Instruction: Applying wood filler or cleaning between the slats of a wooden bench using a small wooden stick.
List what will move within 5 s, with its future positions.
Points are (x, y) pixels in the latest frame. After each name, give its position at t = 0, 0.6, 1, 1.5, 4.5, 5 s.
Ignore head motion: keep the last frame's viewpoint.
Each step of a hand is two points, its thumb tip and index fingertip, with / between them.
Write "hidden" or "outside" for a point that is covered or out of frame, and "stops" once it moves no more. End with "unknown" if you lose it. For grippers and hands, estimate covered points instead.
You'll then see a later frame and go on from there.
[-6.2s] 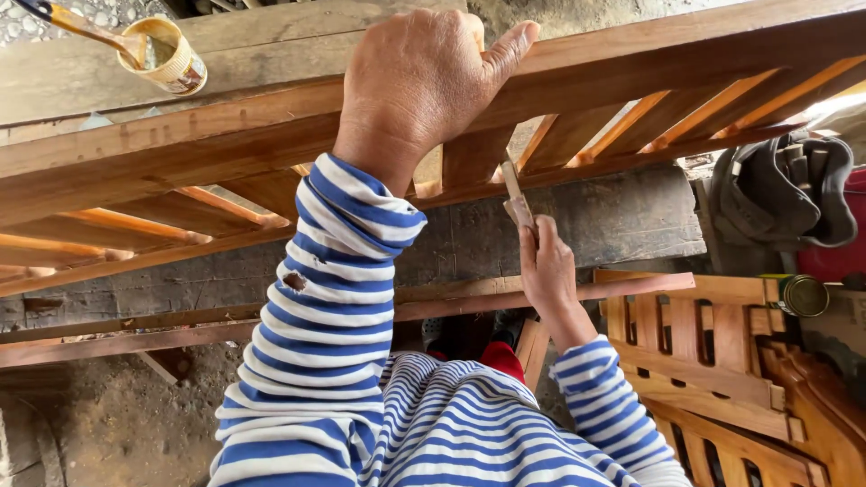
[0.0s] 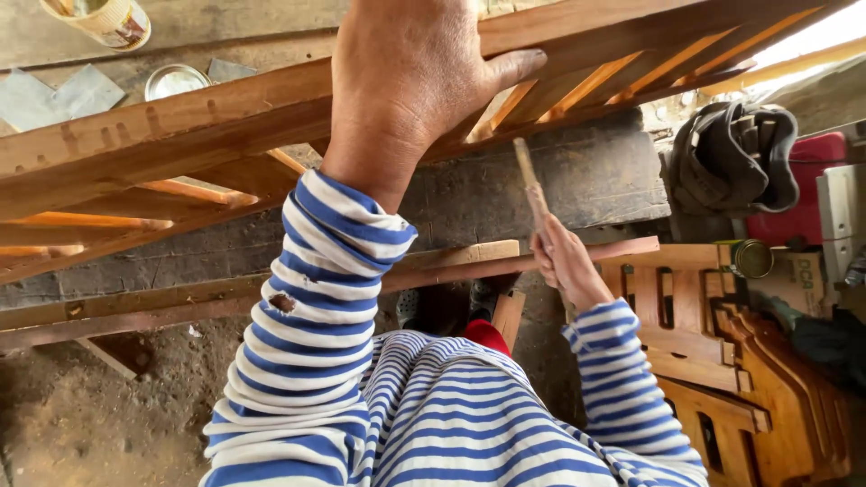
flat stick tool wrapped in sandpaper: (544, 223) (581, 170) (602, 210) (588, 252) (553, 159) (553, 165)
right hand: (546, 216)/(538, 253) (579, 154)/(569, 181) (603, 163)/(587, 191) (603, 222)/(576, 253) (551, 119)/(547, 156) (554, 134)/(548, 170)

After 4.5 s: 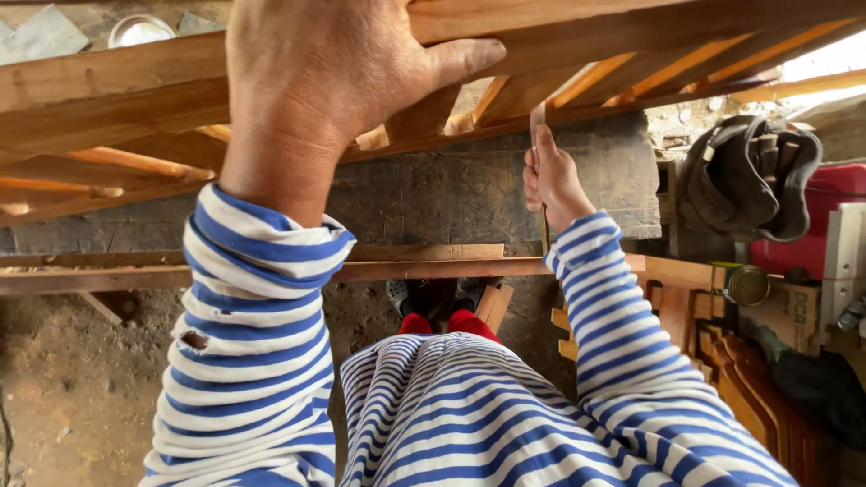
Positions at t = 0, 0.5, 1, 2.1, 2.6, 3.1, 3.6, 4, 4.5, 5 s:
flat stick tool wrapped in sandpaper: (541, 169) (540, 176) (541, 208) (413, 100) (389, 92) (365, 36) (380, 268) (501, 250) (547, 220) (537, 185)
right hand: (544, 125)/(534, 166) (545, 143)/(533, 181) (550, 198)/(529, 232) (430, 52)/(399, 88) (654, 31)/(594, 66) unknown

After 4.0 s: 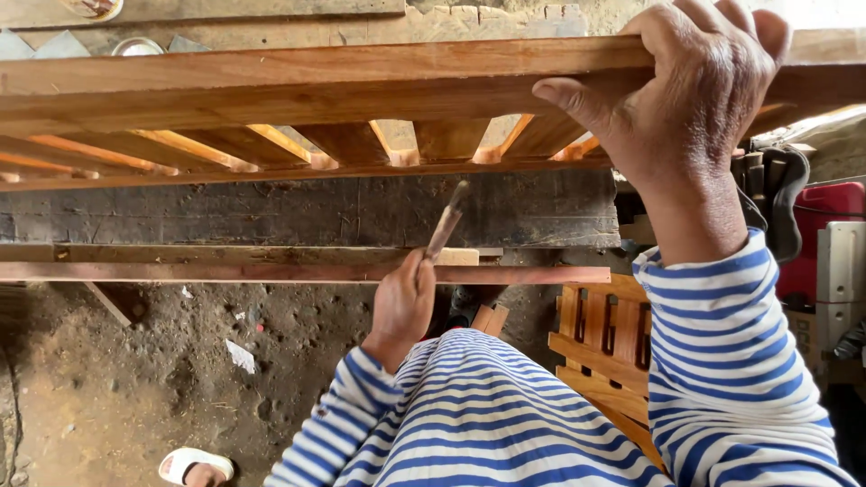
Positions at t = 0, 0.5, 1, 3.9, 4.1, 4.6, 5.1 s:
flat stick tool wrapped in sandpaper: (434, 249) (473, 218) (476, 188) (475, 208) (481, 215) (504, 232) (504, 223)
left hand: (425, 264)/(437, 265) (478, 229)/(476, 202) (475, 202)/(486, 162) (486, 218)/(485, 170) (491, 221)/(487, 171) (512, 230)/(496, 187) (514, 227)/(503, 180)
right hand: (529, 83)/(636, 70) (529, 119)/(638, 112) (523, 118)/(642, 119) (544, 122)/(636, 110) (529, 139)/(626, 103) (535, 137)/(623, 89) (538, 144)/(624, 97)

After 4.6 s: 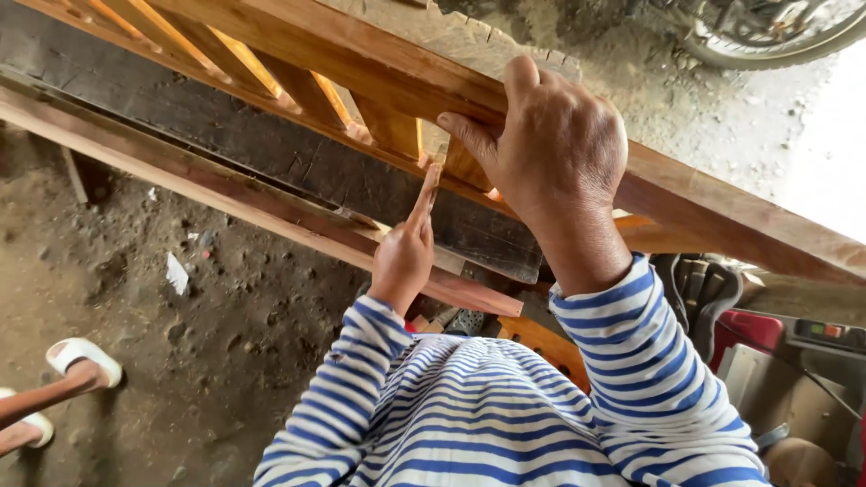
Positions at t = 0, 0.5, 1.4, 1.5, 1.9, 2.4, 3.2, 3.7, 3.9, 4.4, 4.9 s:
flat stick tool wrapped in sandpaper: (419, 214) (422, 205) (390, 234) (401, 217) (427, 172) (429, 168) (407, 219) (420, 181) (429, 167) (426, 163) (423, 182)
left hand: (429, 217)/(425, 168) (431, 213)/(433, 165) (387, 250)/(396, 212) (404, 231)/(411, 189) (426, 186)/(432, 140) (432, 167)/(436, 134) (410, 230)/(414, 192) (425, 188)/(431, 149) (435, 164)/(440, 133) (431, 167)/(442, 144) (430, 191)/(437, 146)

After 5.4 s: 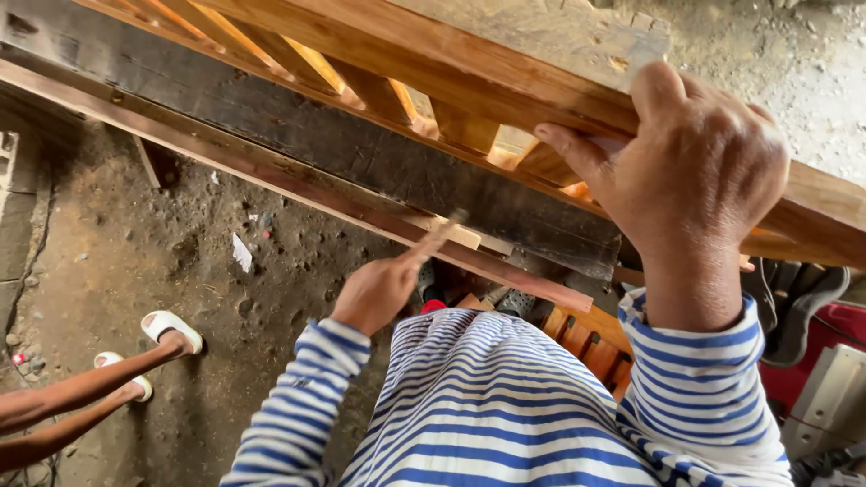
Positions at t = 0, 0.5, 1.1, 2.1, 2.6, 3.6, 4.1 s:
flat stick tool wrapped in sandpaper: (417, 256) (408, 156) (413, 146) (409, 192) (410, 171) (420, 148) (427, 279)
left hand: (412, 263)/(429, 237) (414, 160)/(417, 116) (422, 153)/(418, 114) (408, 203)/(406, 173) (416, 185)/(413, 143) (427, 162)/(427, 116) (425, 299)/(431, 267)
right hand: (535, 123)/(647, 129) (543, 126)/(658, 134) (538, 127)/(659, 136) (536, 124)/(649, 131) (538, 124)/(652, 133) (539, 126)/(650, 125) (673, 179)/(764, 145)

